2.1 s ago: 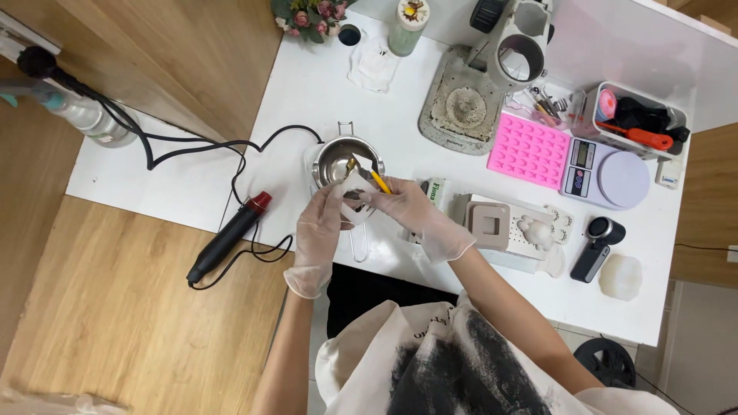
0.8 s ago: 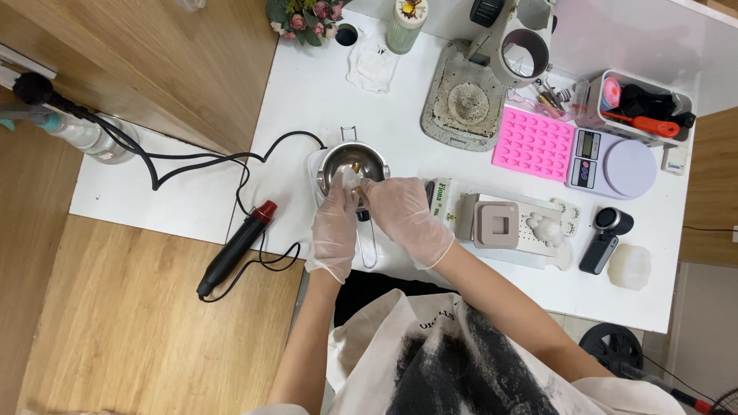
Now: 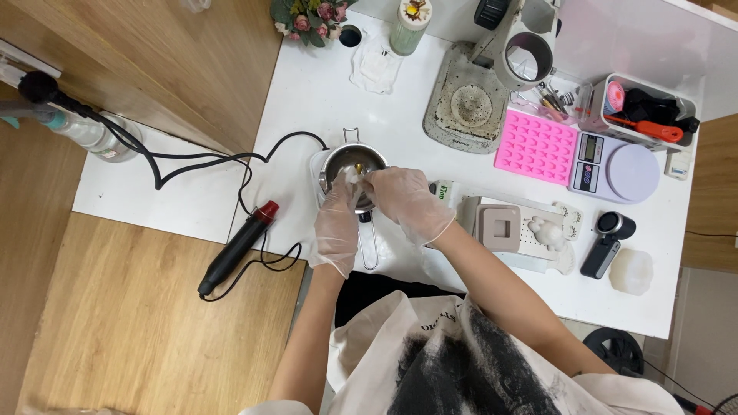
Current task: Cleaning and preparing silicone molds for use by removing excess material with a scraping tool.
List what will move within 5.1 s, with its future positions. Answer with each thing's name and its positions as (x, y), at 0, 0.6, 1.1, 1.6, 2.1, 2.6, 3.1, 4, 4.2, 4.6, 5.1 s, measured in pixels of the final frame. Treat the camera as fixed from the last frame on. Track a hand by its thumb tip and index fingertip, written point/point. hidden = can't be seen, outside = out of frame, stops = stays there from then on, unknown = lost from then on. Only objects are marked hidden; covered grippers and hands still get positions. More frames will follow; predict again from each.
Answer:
yellow-handled scraping tool: (364, 179) (364, 172) (362, 173) (365, 174) (371, 182) (507, 216) (511, 231) (486, 204) (405, 202) (396, 180) (386, 187)
translucent white square silicone mold: (348, 179) (343, 173) (348, 172) (349, 173) (335, 178) (396, 193) (459, 225) (485, 227) (491, 228) (502, 228) (502, 228)
taupe square silicone mold: (499, 227) (499, 227) (499, 227) (499, 227) (499, 227) (493, 228) (501, 233) (459, 209) (399, 214) (341, 202) (350, 197)
left hand: (343, 186)/(347, 175) (328, 175)/(337, 163) (341, 179)/(342, 166) (338, 172)/(347, 168) (320, 173)/(324, 164) (374, 185)/(380, 177) (434, 208)/(439, 205) (435, 206)/(440, 189) (367, 200)/(405, 184) (311, 187)/(340, 173) (321, 179)/(349, 171)
right hand: (363, 183)/(374, 189) (365, 177)/(370, 175) (362, 178)/(372, 185) (367, 187)/(375, 191) (373, 191)/(381, 184) (478, 241)/(503, 217) (508, 258)/(519, 228) (476, 238)/(487, 191) (418, 238)/(406, 191) (393, 188)/(403, 181) (383, 186)/(391, 184)

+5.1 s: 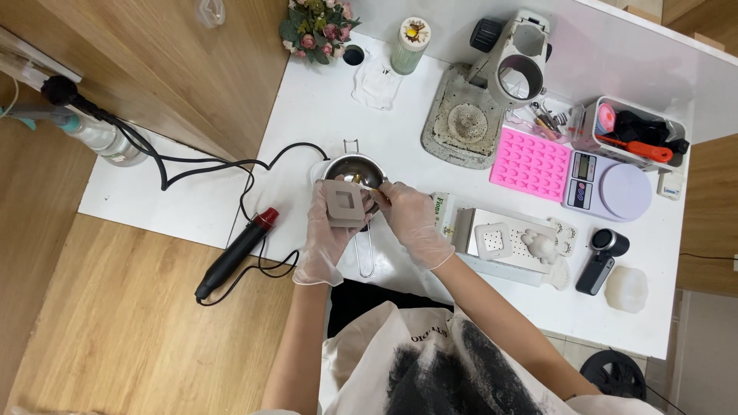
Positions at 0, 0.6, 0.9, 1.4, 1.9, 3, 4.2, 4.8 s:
left hand: (316, 184)/(344, 178) (318, 180)/(342, 178) (324, 182)/(349, 182) (312, 182)/(340, 183) (319, 179)/(338, 178) (336, 191)/(344, 179) (331, 187)/(342, 185) (315, 181)/(333, 177)

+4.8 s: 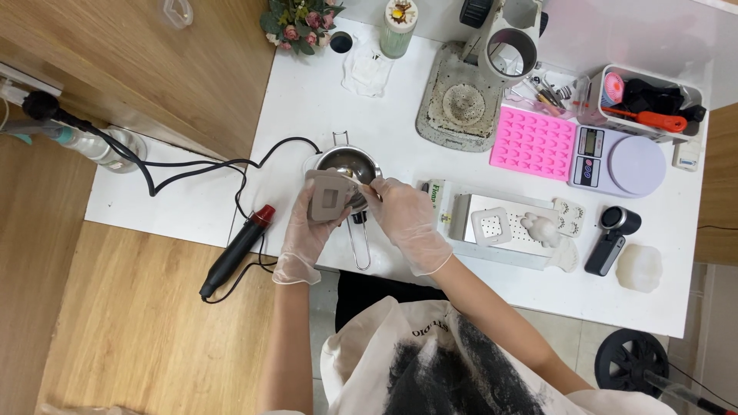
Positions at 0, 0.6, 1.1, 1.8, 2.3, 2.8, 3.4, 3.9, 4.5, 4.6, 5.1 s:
yellow-handled scraping tool: (371, 189) (378, 186) (377, 187) (445, 200) (401, 200) (376, 196) (381, 181) (380, 183) (375, 187) stops
taupe square silicone mold: (330, 197) (338, 204) (335, 203) (363, 207) (340, 213) (327, 208) (331, 200) stops
left hand: (308, 182)/(327, 176) (355, 218)/(331, 177) (350, 207)/(327, 175) (329, 190)/(367, 178) (338, 206)/(336, 183) (323, 202)/(327, 187) (336, 198)/(332, 175) (340, 205)/(336, 175) stops
right hand: (365, 188)/(376, 189) (370, 187)/(380, 187) (371, 187)/(380, 186) (443, 204)/(446, 214) (400, 207)/(410, 198) (377, 200)/(386, 195) (379, 183)/(390, 182) (378, 187)/(389, 185) stops

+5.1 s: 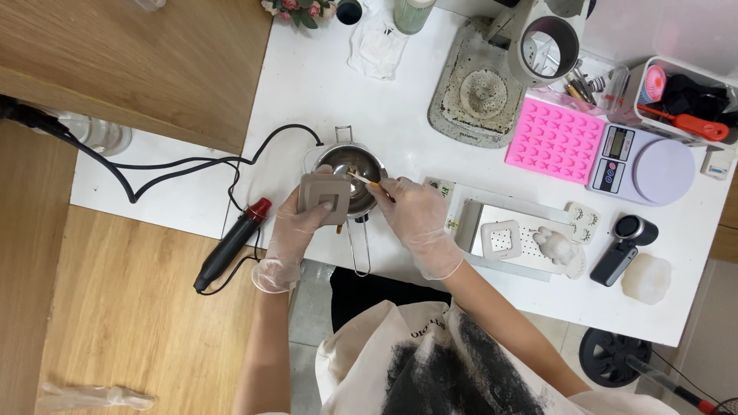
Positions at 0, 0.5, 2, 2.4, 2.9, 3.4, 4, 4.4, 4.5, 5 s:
yellow-handled scraping tool: (372, 186) (376, 186) (373, 192) (372, 192) (366, 189) (367, 176) (371, 185) (371, 181) (373, 185) (416, 192)
taupe square silicone mold: (325, 198) (326, 204) (324, 202) (332, 205) (333, 202) (344, 199) (348, 207) (342, 210) (342, 211) (355, 205)
left hand: (330, 208)/(328, 173) (328, 207)/(327, 180) (331, 209)/(333, 177) (335, 213)/(337, 181) (334, 206)/(337, 186) (343, 204)/(346, 181) (346, 209)/(350, 192) (341, 214)/(343, 192) (341, 216)/(342, 192) (362, 222)/(363, 183)
right hand: (371, 188)/(384, 187) (370, 188)/(384, 189) (375, 201)/(386, 193) (372, 201)/(384, 192) (367, 196)/(378, 188) (367, 183)/(376, 179) (370, 191)/(379, 184) (372, 186)/(382, 182) (373, 189)/(383, 184) (413, 196)/(412, 190)

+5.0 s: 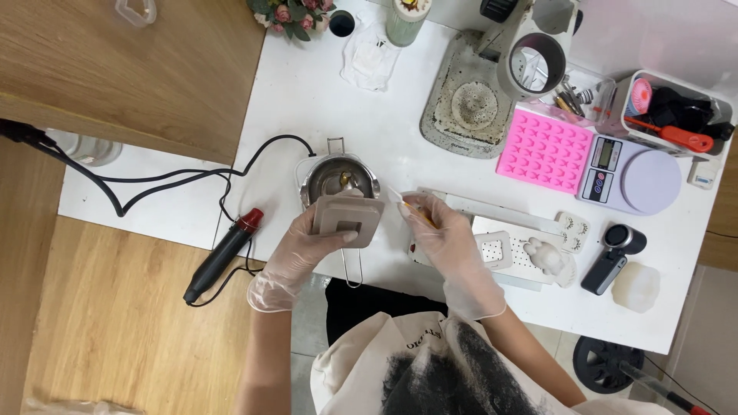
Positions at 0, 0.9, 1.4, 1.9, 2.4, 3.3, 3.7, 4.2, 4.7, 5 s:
yellow-handled scraping tool: (408, 206) (493, 259) (497, 244) (504, 242) (504, 250) (500, 273) (505, 181) (385, 169) (403, 148) (415, 154)
translucent white square silicone mold: (492, 250) (483, 260) (492, 265) (499, 264) (505, 266) (495, 252) (501, 237) stops
taupe square silicone mold: (347, 221) (420, 271) (434, 266) (438, 261) (432, 258) (483, 254) (488, 236) stops
steel melting pot with long wire handle: (340, 189) (340, 189) (340, 189) (340, 189) (340, 189) (340, 189) (340, 189) (357, 199) (360, 196) (360, 189)
left hand: (354, 239)/(355, 198) (411, 253)/(414, 242) (426, 253)/(422, 239) (428, 248)/(420, 238) (421, 246)/(412, 239) (461, 270)/(448, 240) (357, 276)/(329, 259) (361, 265)/(378, 258) (361, 260)/(382, 255) (363, 254)/(384, 249)
right hand: (405, 212)/(404, 204) (492, 286)/(492, 239) (501, 285)/(503, 234) (508, 278)/(513, 238) (513, 289)/(512, 242) (495, 272)/(499, 237) (477, 174)/(463, 173) (378, 167)/(349, 140) (392, 149)/(374, 124) (390, 161)/(379, 150)

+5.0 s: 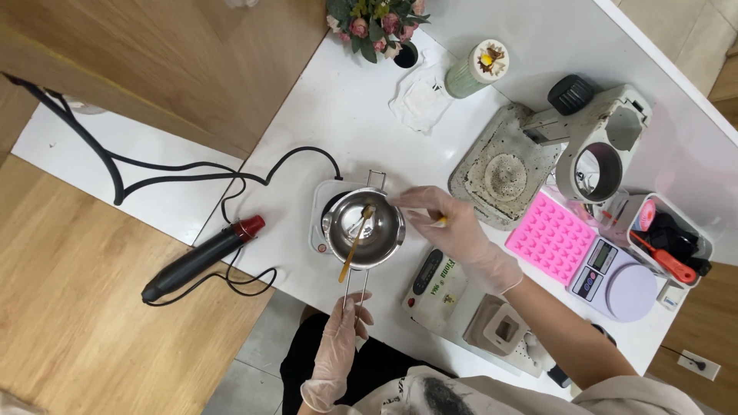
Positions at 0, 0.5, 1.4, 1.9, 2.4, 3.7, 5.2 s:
yellow-handled scraping tool: (439, 219) (414, 222) (425, 209) (421, 179) (375, 178) (377, 178) (382, 238)
left hand: (349, 300)/(369, 298) (352, 301)/(373, 299) (353, 302)/(373, 300) (348, 304)/(361, 299) (344, 307)/(357, 321) (348, 311)/(358, 320) (336, 292)/(352, 300)
right hand: (410, 217)/(405, 202) (399, 231)/(387, 206) (395, 230)/(388, 213) (410, 184)/(412, 175) (365, 183)/(349, 160) (370, 178)/(351, 150) (366, 253)/(383, 230)

